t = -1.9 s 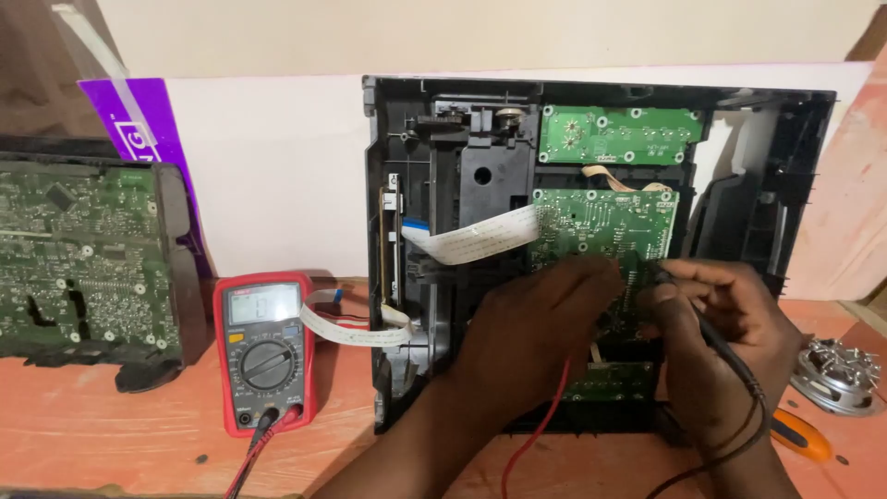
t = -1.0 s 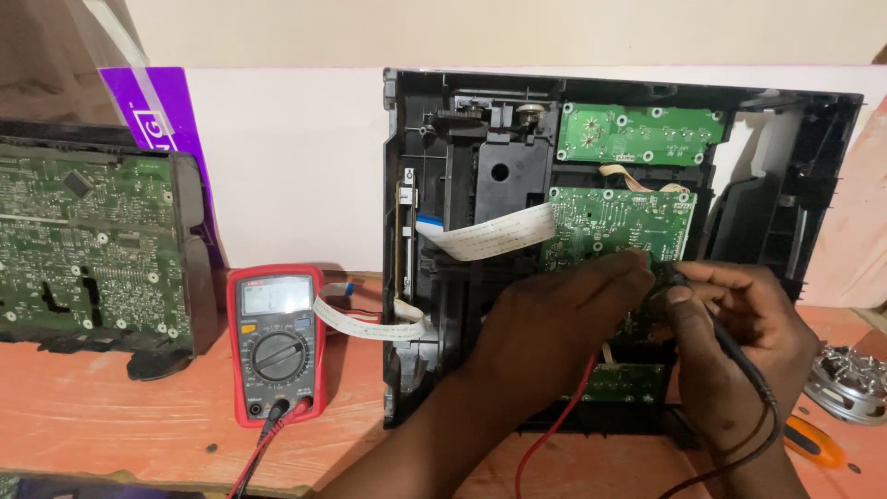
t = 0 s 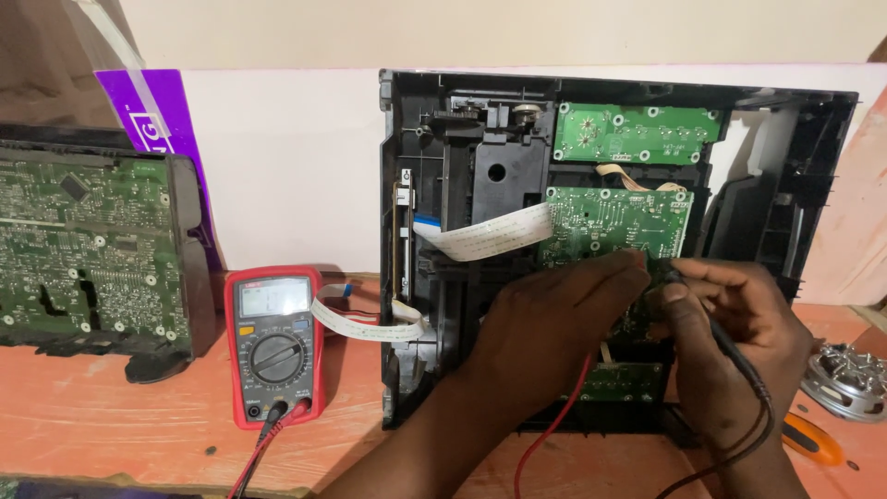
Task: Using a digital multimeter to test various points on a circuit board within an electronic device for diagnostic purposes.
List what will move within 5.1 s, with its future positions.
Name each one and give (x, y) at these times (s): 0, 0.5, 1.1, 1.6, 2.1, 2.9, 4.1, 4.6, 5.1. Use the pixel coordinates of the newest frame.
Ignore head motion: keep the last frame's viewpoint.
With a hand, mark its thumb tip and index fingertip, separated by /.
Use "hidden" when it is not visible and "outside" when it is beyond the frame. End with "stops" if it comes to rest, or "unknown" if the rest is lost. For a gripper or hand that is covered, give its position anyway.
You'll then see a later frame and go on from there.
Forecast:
black multimeter probe with lead: (714, 327) (733, 336) (729, 349) (723, 346) (724, 349) (739, 353) (730, 361) stops
left hand: (609, 308)/(641, 275) (619, 315)/(640, 280) (610, 346)/(638, 306) (625, 321)/(649, 298) (626, 317)/(646, 295) (623, 320)/(644, 297) (623, 317)/(650, 302) (622, 319)/(647, 302) (615, 325)/(641, 306)
right hand: (674, 286)/(681, 270) (692, 288)/(704, 267) (694, 310)/(699, 295) (693, 309)/(691, 291) (691, 310)/(693, 293) (705, 310)/(705, 292) (692, 312)/(691, 298) (695, 315)/(693, 300) (695, 318)/(693, 299)

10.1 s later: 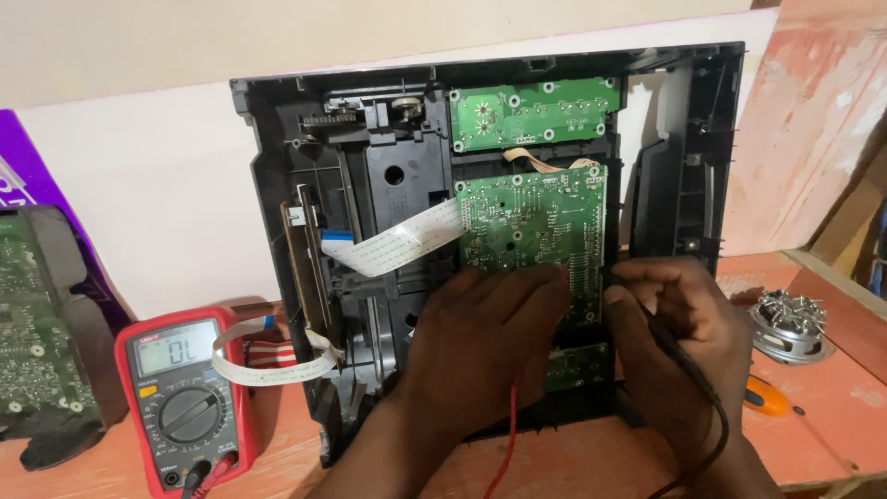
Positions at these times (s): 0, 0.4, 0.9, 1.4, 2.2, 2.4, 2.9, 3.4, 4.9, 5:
left hand: (525, 328)/(562, 300) (534, 317)/(564, 301) (529, 328)/(563, 305) (526, 326)/(562, 310) (522, 340)/(562, 307) (527, 328)/(562, 307) (519, 340)/(559, 315) (523, 349)/(562, 310) stops
right hand: (622, 294)/(620, 274) (620, 293)/(620, 275) (623, 293)/(628, 281) (622, 296)/(627, 282) (620, 297)/(624, 282) (619, 298)/(622, 282) (622, 300)/(624, 286) (621, 300)/(624, 289) stops

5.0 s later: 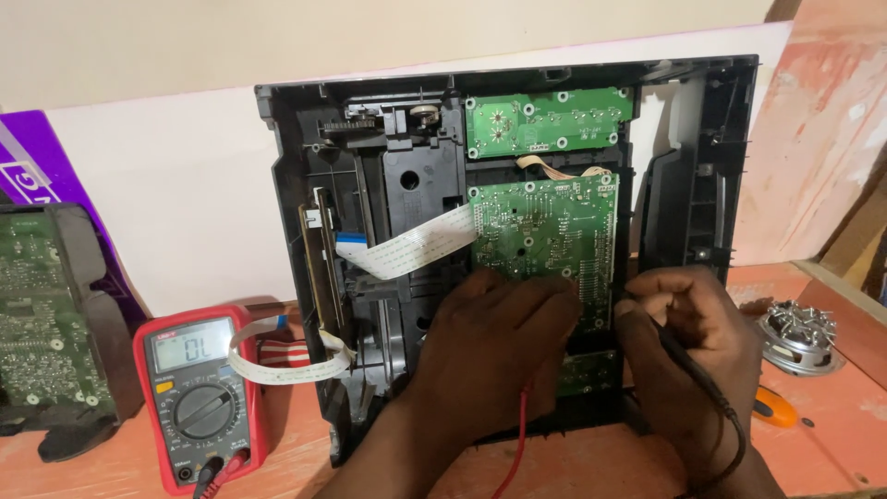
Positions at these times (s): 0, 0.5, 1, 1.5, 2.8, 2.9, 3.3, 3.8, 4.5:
left hand: (530, 349)/(570, 318) (540, 325)/(577, 298) (538, 336)/(576, 297) (537, 340)/(574, 304) (539, 342)/(573, 310) (532, 338)/(572, 308) (532, 348)/(566, 331) (532, 353)/(573, 319) (528, 362)/(565, 329)

